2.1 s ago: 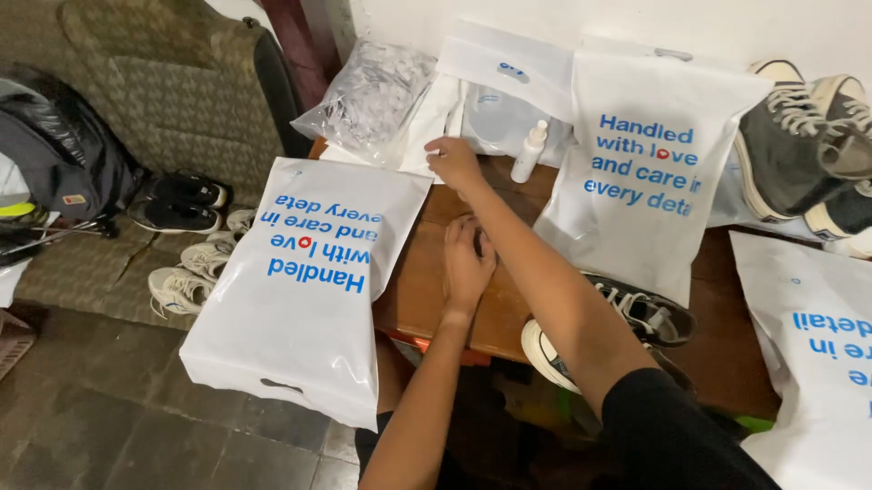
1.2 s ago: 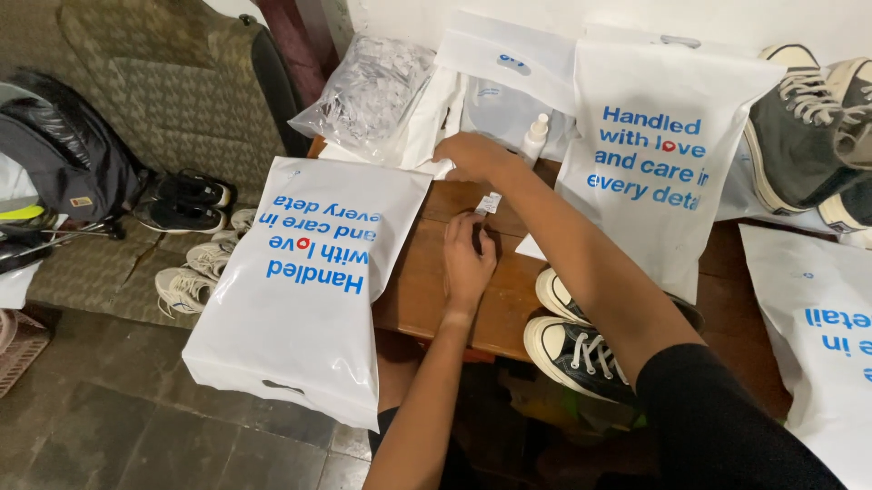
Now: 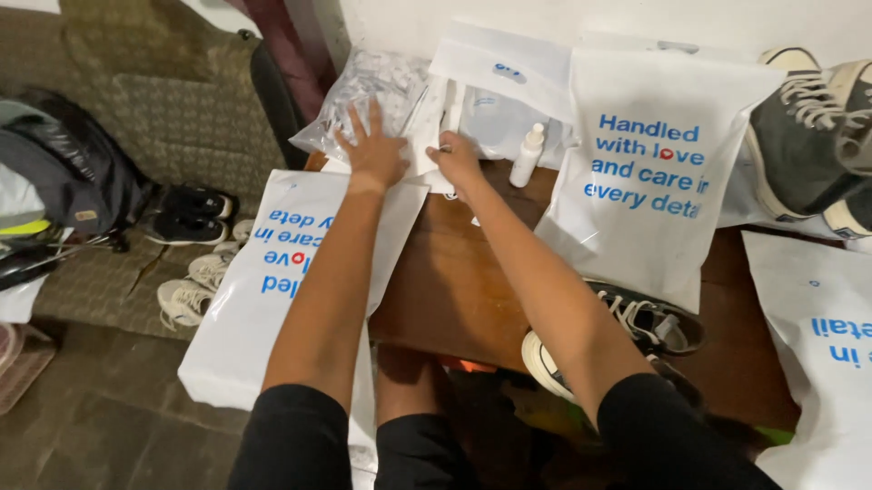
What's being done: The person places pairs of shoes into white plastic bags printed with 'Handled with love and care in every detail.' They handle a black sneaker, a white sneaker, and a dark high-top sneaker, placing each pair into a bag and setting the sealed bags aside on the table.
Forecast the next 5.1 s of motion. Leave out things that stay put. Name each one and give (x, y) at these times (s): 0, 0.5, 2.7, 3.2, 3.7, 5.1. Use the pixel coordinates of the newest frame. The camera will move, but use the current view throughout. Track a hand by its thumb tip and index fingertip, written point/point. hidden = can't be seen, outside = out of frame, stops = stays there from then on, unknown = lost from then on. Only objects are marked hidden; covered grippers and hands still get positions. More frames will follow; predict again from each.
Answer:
white printed plastic bag: (422, 136) (417, 139) (680, 282) outside hidden hidden
left hand: (405, 165)/(408, 152) (380, 151)/(404, 134) (484, 6)/(486, 17) (573, 17)/(525, 30) (850, 94)/(779, 123) outside/(852, 329)
right hand: (429, 148)/(435, 152) (423, 138)/(448, 142) (661, 123)/(676, 125) unknown

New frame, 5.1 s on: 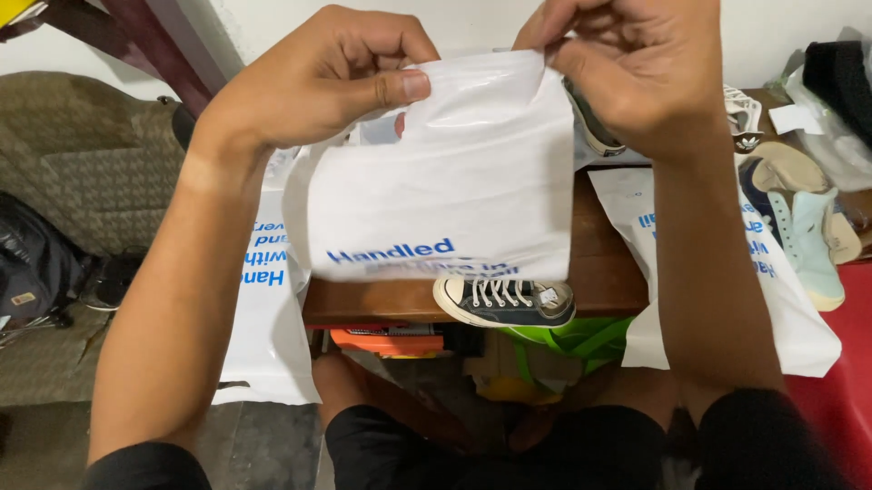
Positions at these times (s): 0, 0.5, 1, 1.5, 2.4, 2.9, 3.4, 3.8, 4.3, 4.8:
white printed plastic bag: (439, 184) (438, 189) (443, 184) (403, 224) (383, 191) (416, 188) (409, 223) (406, 232) (345, 176) (347, 196)
left hand: (432, 83)/(436, 100) (402, 33)/(427, 41) (381, 51)/(379, 72) (379, 48)/(379, 94) (312, 71)/(299, 102) (345, 75)/(364, 88) (440, 166)/(413, 191) (408, 164)/(394, 181) (341, 83)/(322, 100) (491, 251)/(485, 249)
right hand: (554, 47)/(544, 45) (517, 96)/(520, 8) (504, 72)/(508, 88) (383, 160)/(394, 137) (456, 151)/(427, 144) (469, 135)/(487, 125) (467, 171)/(462, 171) (508, 179)/(491, 185) (443, 108)/(443, 91) (482, 234)/(469, 229)

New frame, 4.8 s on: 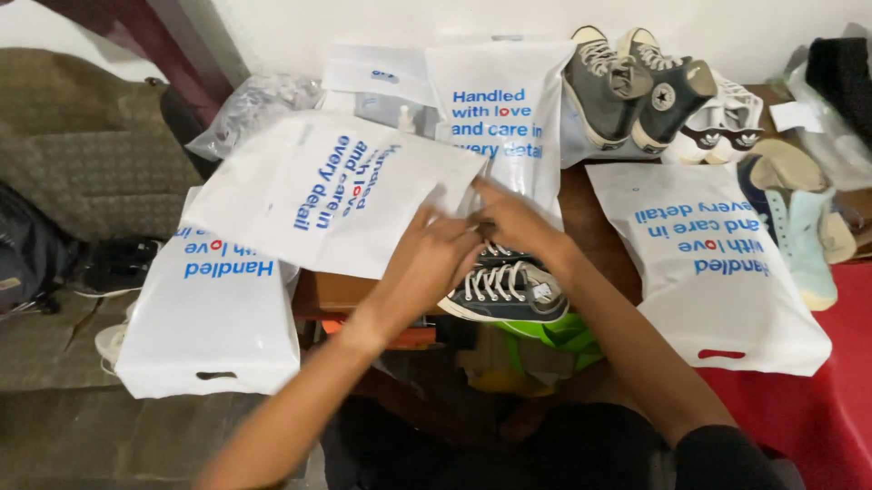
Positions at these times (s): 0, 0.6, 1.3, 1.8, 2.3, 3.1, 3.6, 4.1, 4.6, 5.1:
white printed plastic bag: (341, 191) (370, 209) (376, 216) (390, 229) (380, 247) (384, 252) (379, 258) (369, 257) stops
pair of black low-top sneakers: (507, 283) (507, 283) (534, 270) (612, 251) (555, 267) (516, 271) (519, 279) stops
left hand: (486, 251)/(481, 249) (427, 246)/(435, 227) (431, 247)/(439, 231) (500, 243)/(482, 257) (498, 256)/(484, 257) (515, 275)/(490, 256) (460, 333)/(456, 344) (474, 194)/(484, 186) (477, 204)/(478, 204) (476, 197)/(476, 200)
right hand: (479, 231)/(465, 226) (486, 242)/(476, 218) (561, 266)/(555, 253) (668, 242)/(652, 230) (573, 255)/(565, 246) (510, 277)/(514, 284) (524, 238)/(490, 209) (499, 195)/(490, 198) (500, 198)/(495, 205) (502, 195)/(490, 196)

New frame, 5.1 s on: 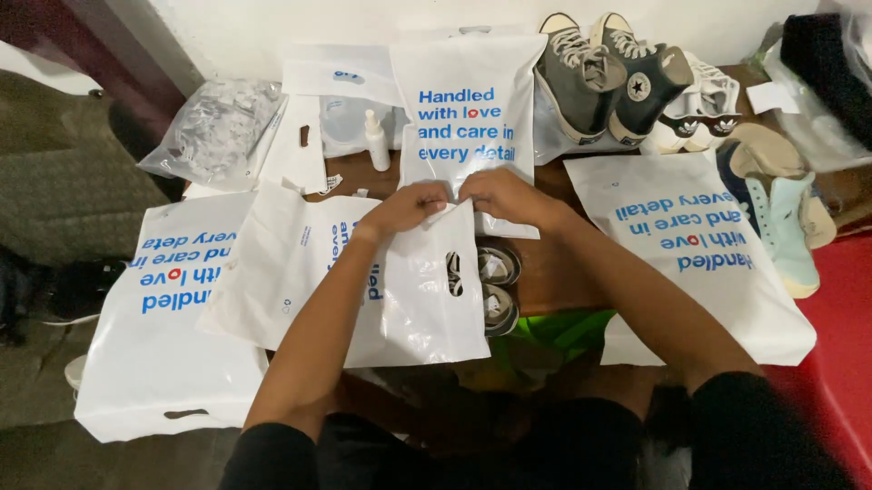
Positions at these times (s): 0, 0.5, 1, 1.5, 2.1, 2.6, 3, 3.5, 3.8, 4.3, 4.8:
white printed plastic bag: (341, 275) (344, 277) (344, 277) (344, 277) (348, 277) (356, 273) (355, 277) (353, 277) (365, 277) (434, 252) (475, 219)
pair of black low-top sneakers: (497, 286) (497, 286) (497, 286) (497, 286) (495, 280) (481, 270) (488, 280) (488, 280) (487, 268) (460, 205) hidden
filled white printed plastic bag: (466, 125) (463, 128) (457, 110) (471, 110) (465, 126) stops
left hand: (447, 204)/(448, 207) (425, 179)/(403, 165) (444, 171)/(419, 150) (438, 166)/(412, 146) (504, 314)/(482, 277) (488, 300)/(497, 284) (470, 367)/(453, 397) (471, 333)/(489, 340) (470, 328)/(491, 328) (523, 296)/(554, 286) (610, 262)/(654, 261)
right hand: (473, 202)/(460, 203) (513, 164)/(543, 144) (484, 169)/(523, 125) (491, 169)/(536, 146) (500, 302)/(510, 283) (483, 283)/(495, 284) (504, 233)/(496, 229) (466, 211)/(482, 217) (469, 184)/(468, 190) (447, 100)/(462, 112) (472, 37)/(496, 42)

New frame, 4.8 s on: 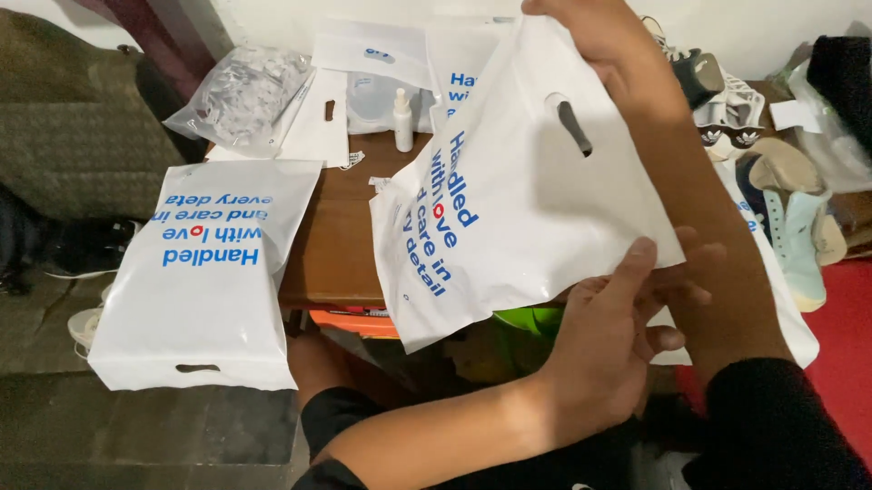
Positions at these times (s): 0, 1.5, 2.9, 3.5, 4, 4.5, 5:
white printed plastic bag: (504, 197) (553, 245) (502, 159) (502, 153) (503, 156) (499, 157) (496, 158)
left hand: (647, 239)/(691, 241) (590, 152)/(586, 153) (429, 42)/(425, 49) (442, 49)/(413, 56) (447, 51)/(432, 61) (437, 58)/(423, 67) (432, 52)/(406, 63)
right hand: (525, 12)/(550, 19) (677, 290)/(691, 281) (587, 36)/(599, 45) (511, 36)/outside (453, 63)/(452, 32) (460, 57)/(461, 38) (558, 67)/(573, 55)

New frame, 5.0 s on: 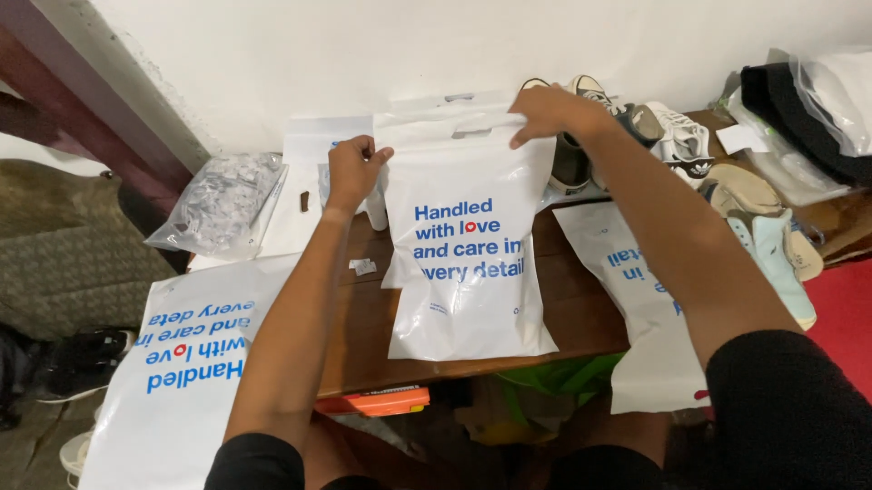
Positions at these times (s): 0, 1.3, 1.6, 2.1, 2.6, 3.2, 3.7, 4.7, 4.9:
white printed plastic bag: (466, 238) (478, 233) (479, 240) (361, 274) (174, 285) (174, 303) (157, 322) stops
filled white printed plastic bag: (443, 103) (443, 103) (443, 103) (443, 103) (443, 103) (443, 103) (443, 103) (453, 195) (453, 196)
left hand: (389, 149)/(366, 165) (421, 257)/(424, 266) (415, 263)/(426, 281) (276, 293)/(280, 290) (76, 293)/(73, 293) (78, 305)/(58, 312) (342, 310)/(327, 286) (434, 301)/(410, 276) (434, 302)/(409, 276)
right hand: (510, 146)/(522, 132) (529, 249)/(526, 254) (527, 260)/(526, 255) (387, 298)/(424, 253) (221, 287)/(235, 280) (226, 310)/(254, 291) (416, 294)/(431, 268) (484, 268)/(525, 243) (491, 252)/(529, 235)

